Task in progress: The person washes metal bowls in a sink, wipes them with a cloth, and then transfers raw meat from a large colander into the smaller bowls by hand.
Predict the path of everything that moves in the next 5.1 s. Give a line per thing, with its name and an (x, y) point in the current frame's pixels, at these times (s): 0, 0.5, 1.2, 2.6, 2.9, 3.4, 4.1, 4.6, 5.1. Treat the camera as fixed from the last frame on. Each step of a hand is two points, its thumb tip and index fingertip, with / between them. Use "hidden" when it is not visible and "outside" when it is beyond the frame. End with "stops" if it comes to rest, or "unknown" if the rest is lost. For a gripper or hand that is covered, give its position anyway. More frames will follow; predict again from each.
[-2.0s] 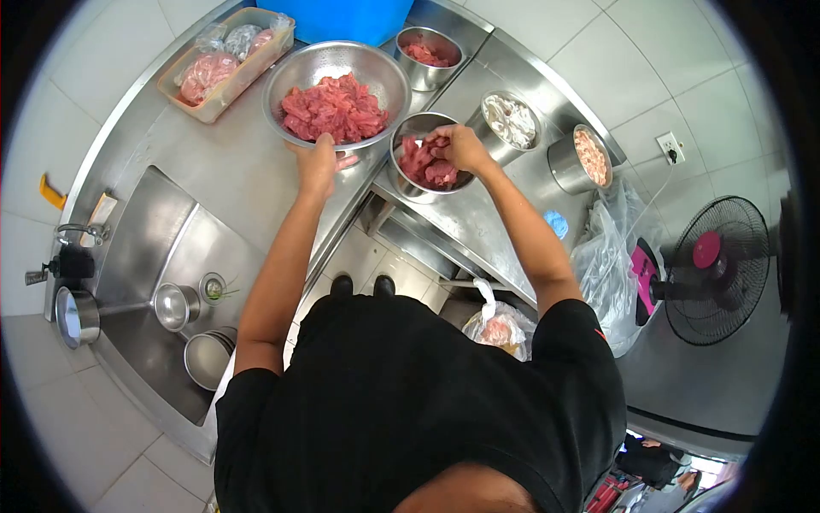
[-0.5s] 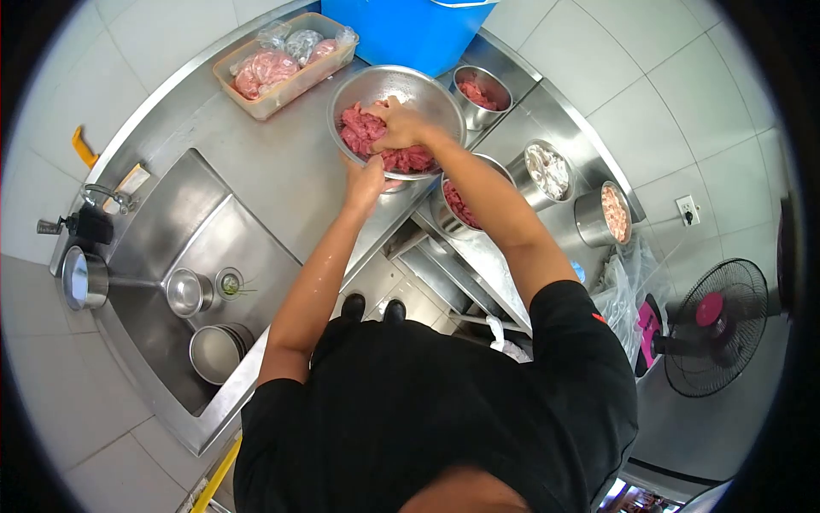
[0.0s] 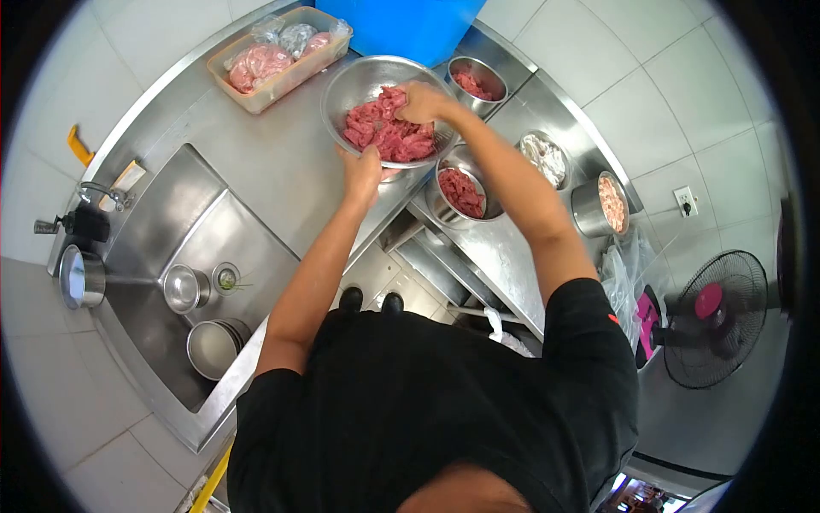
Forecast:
large steel colander: (389, 112) (389, 111) (387, 110) (393, 112) (394, 111) (402, 93) (460, 94) (474, 97) (442, 79)
pile of raw red meat slices: (388, 127) (376, 129) (393, 107) (468, 189) stops
left hand: (376, 149)/(354, 131) (382, 148)/(363, 131) (383, 150)/(361, 131) (386, 153)/(370, 130) (371, 150)/(380, 145) (371, 145)/(364, 117) (424, 135)/(417, 103) (431, 137)/(413, 95) (406, 127)/(384, 91)
right hand: (392, 122)/(391, 105) (378, 157)/(376, 127) (398, 97)/(390, 84) (488, 175)/(482, 167) (473, 154)/(471, 152) (362, 85)/(370, 80) (422, 133)/(430, 111) (489, 183)/(488, 172) (484, 174)/(481, 165)

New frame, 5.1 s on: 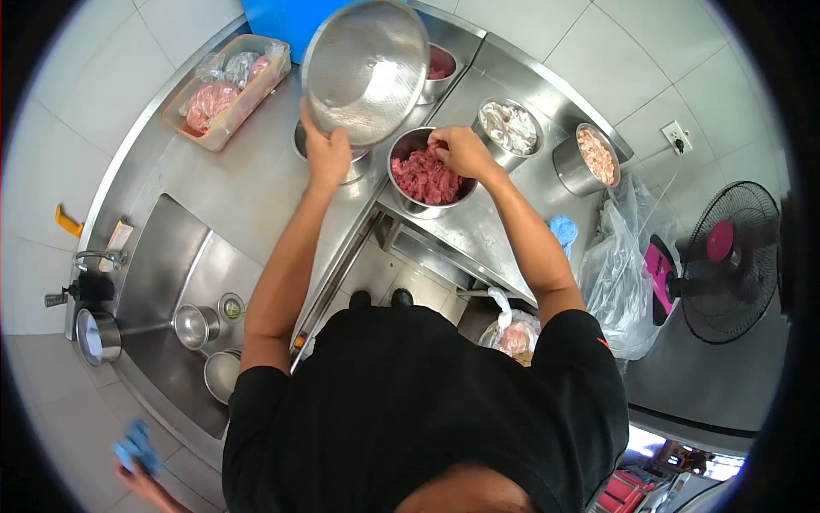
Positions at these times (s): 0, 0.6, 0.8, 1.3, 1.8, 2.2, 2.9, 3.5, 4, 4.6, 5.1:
large steel colander: (365, 73) (329, 82) (315, 98) (289, 201) (268, 237) (254, 237) (238, 279) (243, 265) (253, 264) (250, 284) (277, 308)
small steel pot of raw meat: (438, 71) (438, 71) (438, 71) (415, 68) (423, 44) (313, 56) (220, 205) (237, 208) (240, 210) (229, 184) (242, 192)
left hand: (340, 132)/(313, 103) (322, 141)/(311, 121) (309, 164)/(295, 148) (285, 269)/(276, 254) (276, 294)/(256, 286) (260, 287)/(240, 277) (247, 312)/(238, 306) (252, 302)/(235, 296) (262, 296)/(246, 296) (264, 331)/(246, 326) (286, 351)/(266, 348)
right hand: (438, 157)/(433, 149) (422, 165)/(414, 160) (433, 113)/(434, 114) (440, 64)/(439, 67) (453, 37)/(456, 39) (360, 33)/(358, 27) (234, 161)/(224, 159) (247, 165)/(250, 159) (257, 171)/(255, 167) (257, 155)/(262, 144) (260, 173)/(267, 167)

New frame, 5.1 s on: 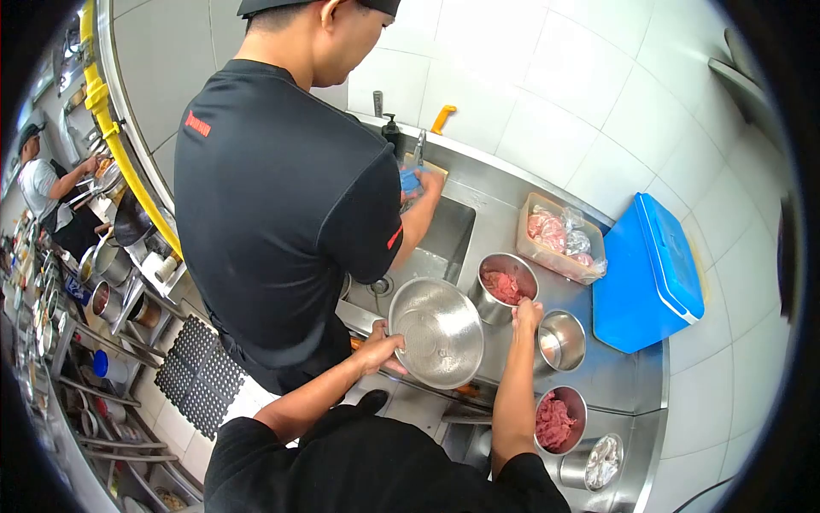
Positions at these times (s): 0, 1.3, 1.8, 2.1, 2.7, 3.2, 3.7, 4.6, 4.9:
left hand: (404, 343)/(392, 325) (405, 333)/(397, 317) (409, 338)/(407, 325) (406, 340)/(407, 332) (402, 338)/(399, 327) (395, 336)/(391, 322) (393, 337)/(389, 322) (397, 339)/(384, 325) (395, 341)/(382, 326)
right hand: (523, 297)/(528, 301) (509, 282)/(509, 288) (503, 285)/(504, 290) (506, 285)/(505, 291) (488, 267)/(489, 266) (491, 273)/(494, 275) (504, 278)/(504, 277) (500, 278)/(501, 277) (484, 274)/(489, 274)

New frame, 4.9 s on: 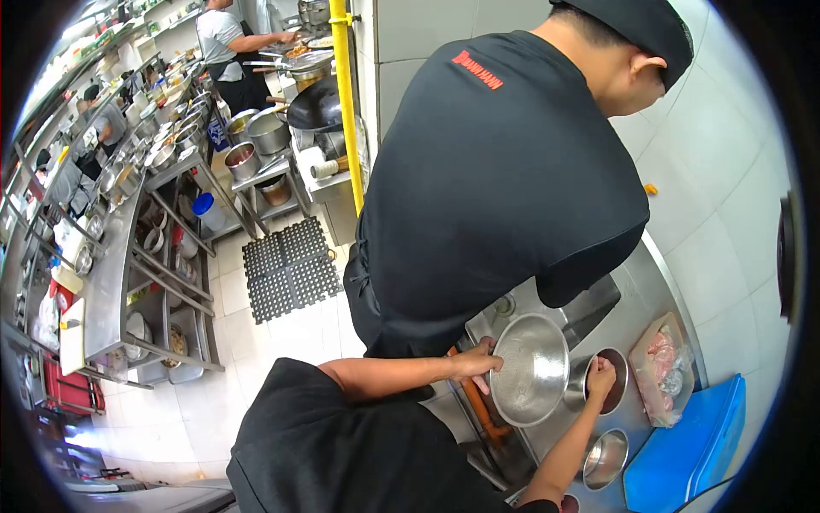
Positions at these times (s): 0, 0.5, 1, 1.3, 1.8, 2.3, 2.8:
right hand: (597, 359)/(600, 362) (588, 364)/(599, 354) (584, 369)/(592, 366) (594, 368)/(598, 367) (576, 378)/(601, 361) (589, 375)/(599, 361) (587, 382)/(596, 369)

